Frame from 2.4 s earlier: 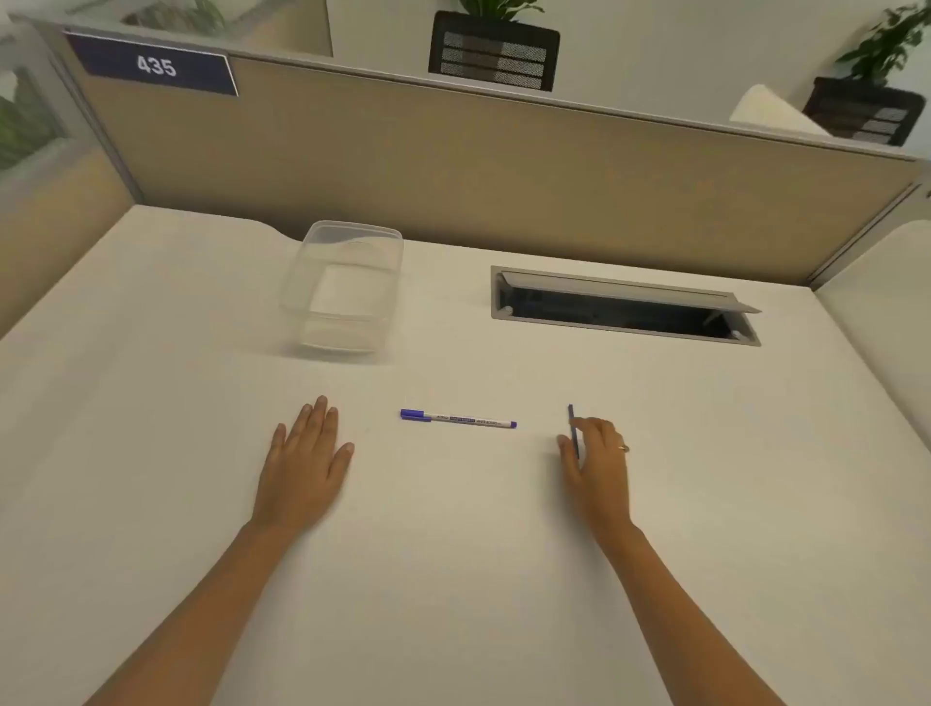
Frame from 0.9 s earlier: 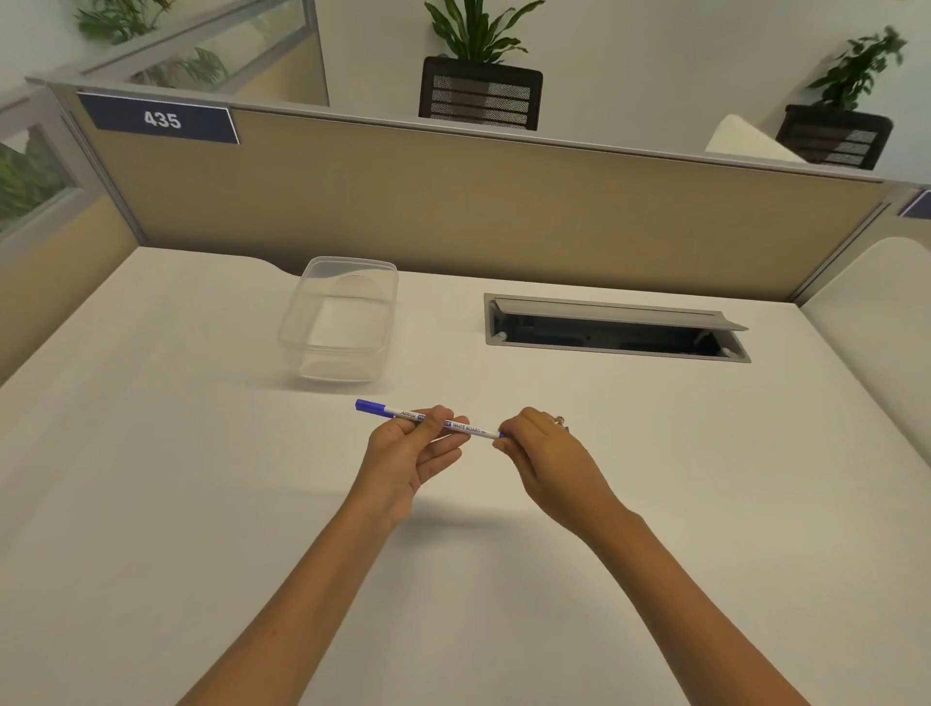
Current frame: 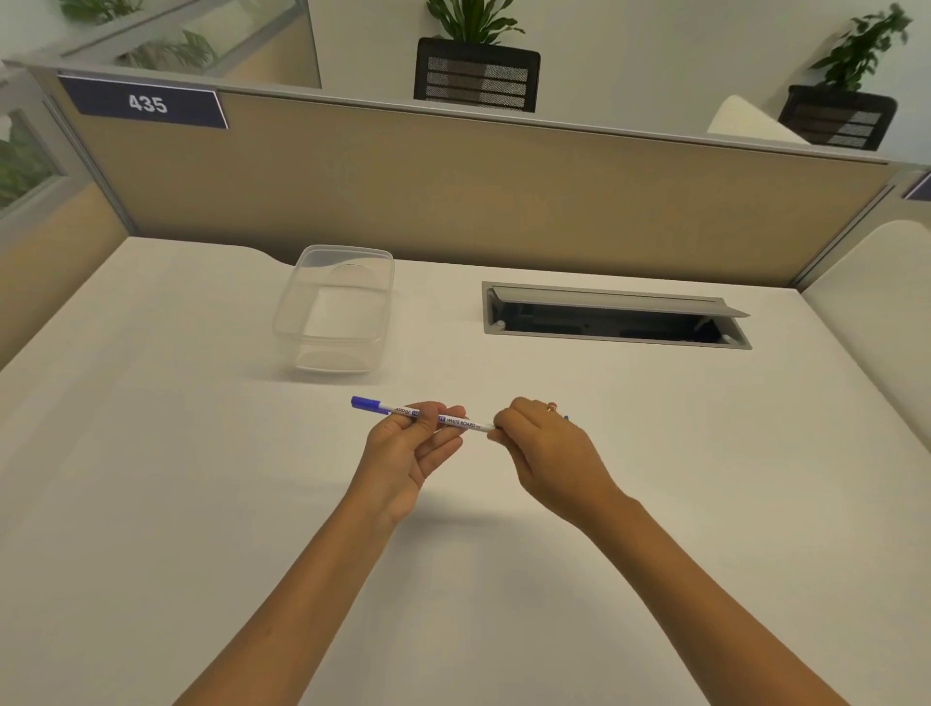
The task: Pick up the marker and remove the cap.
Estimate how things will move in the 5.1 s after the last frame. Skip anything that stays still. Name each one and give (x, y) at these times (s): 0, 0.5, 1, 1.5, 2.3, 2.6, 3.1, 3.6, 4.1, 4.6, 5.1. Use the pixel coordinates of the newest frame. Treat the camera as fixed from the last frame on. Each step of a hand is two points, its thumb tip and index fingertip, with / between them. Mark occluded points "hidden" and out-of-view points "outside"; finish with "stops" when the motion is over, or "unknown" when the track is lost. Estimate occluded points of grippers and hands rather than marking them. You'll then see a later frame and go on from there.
right hand: (495, 427)/(500, 435) (499, 418)/(497, 438) (509, 420)/(521, 442) (510, 427)/(511, 428) (510, 426)/(505, 448) (509, 424)/(509, 463) (520, 423)/(510, 444) (501, 437)/(502, 426) (494, 431)/(500, 418) (528, 403)/(522, 437) (524, 420)/(514, 428)

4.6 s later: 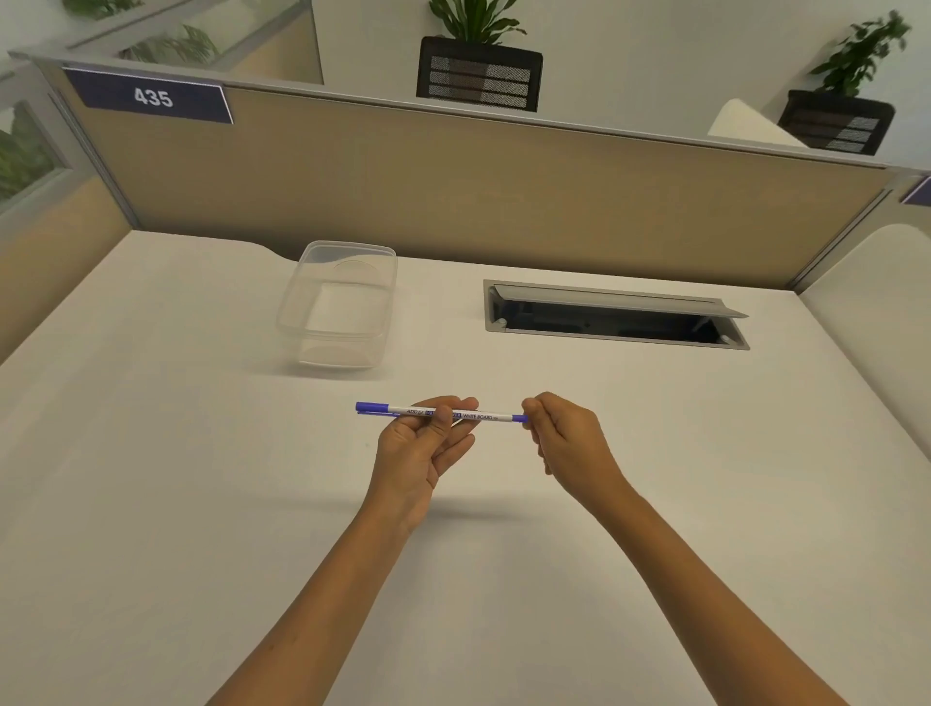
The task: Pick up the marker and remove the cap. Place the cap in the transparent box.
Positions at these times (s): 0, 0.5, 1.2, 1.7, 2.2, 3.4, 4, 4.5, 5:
white marker with blue cap: (435, 413) (437, 413) (424, 415) (407, 420) (397, 429) (445, 391) (372, 427) (350, 437) (303, 429)
small blue end plug: (519, 419) (520, 416) (516, 417) (516, 412) (503, 451) stops
thin dark blue ink refill: hidden hidden hidden hidden hidden (467, 433) (471, 429) (471, 429) (448, 416)
left hand: (448, 406)/(462, 401) (452, 406)/(464, 403) (437, 407)/(450, 404) (421, 413)/(429, 406) (412, 426)/(411, 428) (454, 394)/(457, 391) (378, 423)/(383, 424) (357, 435)/(363, 432) (314, 432)/(317, 423)
right hand: (530, 398)/(525, 432) (527, 415)/(517, 422) (530, 405)/(528, 442) (536, 411)/(526, 441) (522, 460)/(515, 455) (522, 453)/(515, 453) (526, 456)/(520, 449) (507, 432)/(505, 420) (459, 420)/(455, 419)

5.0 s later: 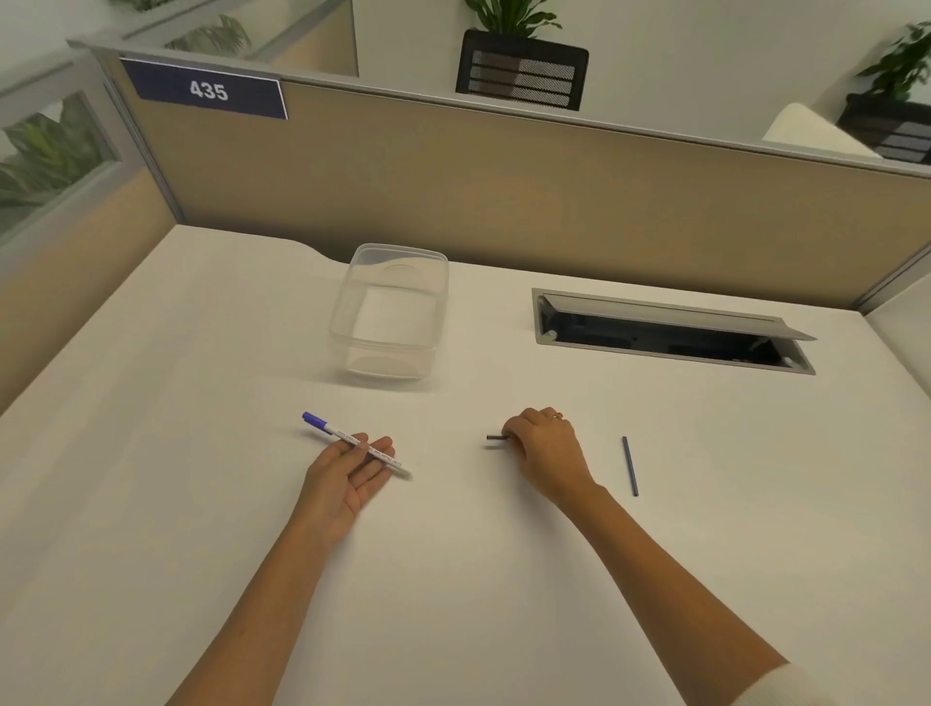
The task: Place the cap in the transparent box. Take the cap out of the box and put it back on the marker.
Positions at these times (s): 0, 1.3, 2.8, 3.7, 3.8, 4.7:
white marker with blue cap: (356, 444) (330, 425) (397, 431) (499, 454) (503, 456) (457, 472)
thin dark blue ink refill: (505, 437) (386, 319) (405, 326) stops
thin dark blue ink refill: (630, 466) hidden (611, 477) (623, 450) (629, 444) hidden
left hand: (367, 448)/(371, 438) (338, 428)/(344, 416) (413, 435)/(415, 426) (512, 456)/(513, 443) (513, 456)/(519, 445) (470, 475)/(472, 462)
right hand: (515, 440)/(510, 439) (401, 295)/(404, 297) (614, 476)/(608, 480) (634, 448)/(641, 437) (632, 443)/(651, 430) (579, 489)/(572, 482)

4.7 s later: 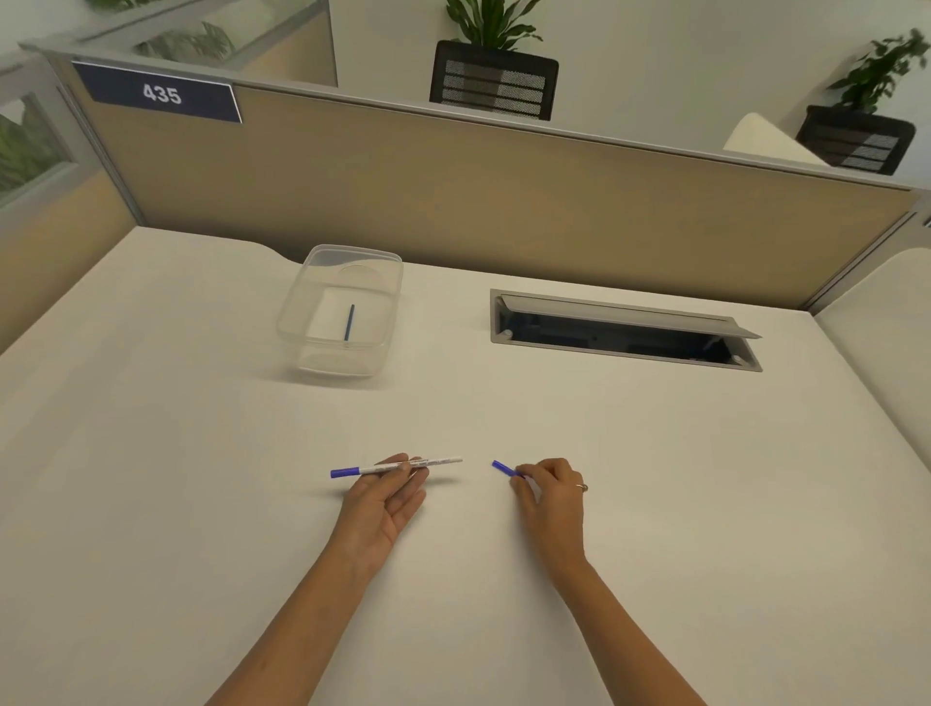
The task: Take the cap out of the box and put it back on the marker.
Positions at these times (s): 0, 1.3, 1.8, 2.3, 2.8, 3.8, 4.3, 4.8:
white marker with blue cap: (396, 466) (401, 471) (412, 464) (424, 456) (433, 450) (434, 443) (425, 439) (423, 439)
small blue end plug: (505, 469) (479, 472) (490, 464) (509, 464) hidden hidden hidden hidden
left hand: (408, 469)/(411, 456) (410, 471)/(415, 465) (417, 464)/(426, 459) (431, 458)/(438, 447) (438, 444)/(447, 441) (441, 437)/(450, 435) (432, 433)/(441, 431) (435, 435)/(441, 435)
right hand: (521, 482)/(515, 476) (496, 477)/(487, 474) (504, 474)/(494, 470) (503, 468)/(502, 460) (513, 454)/(511, 473) (522, 453)/(513, 462) (512, 455)/(503, 465) (502, 457)/(495, 478)

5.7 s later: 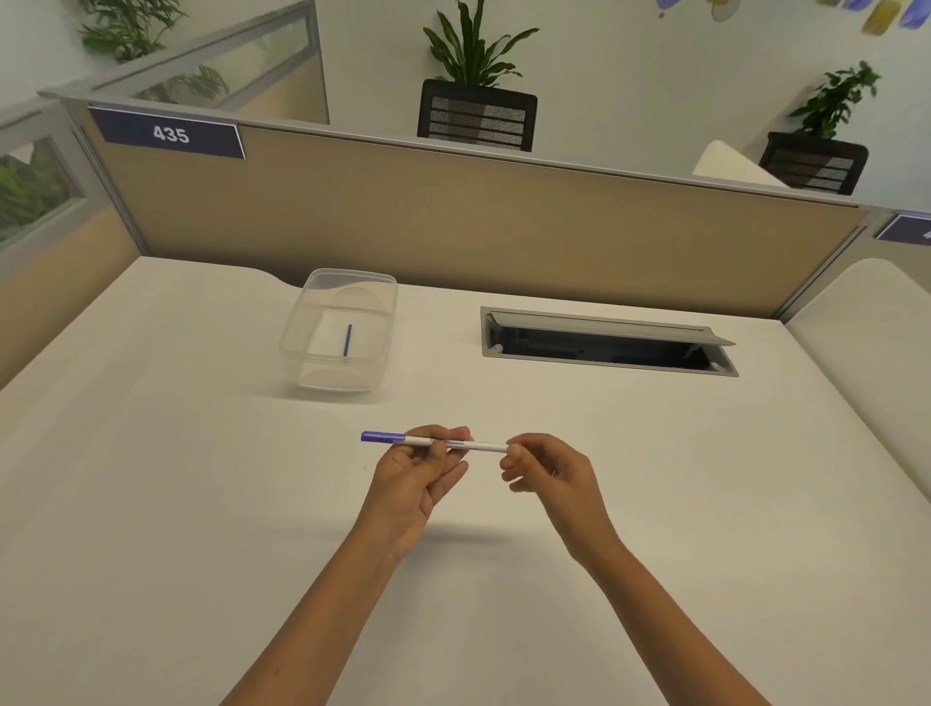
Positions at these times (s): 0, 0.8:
white marker with blue cap: (436, 443) (454, 456)
left hand: (445, 442)/(453, 434) (409, 454)/(409, 455)

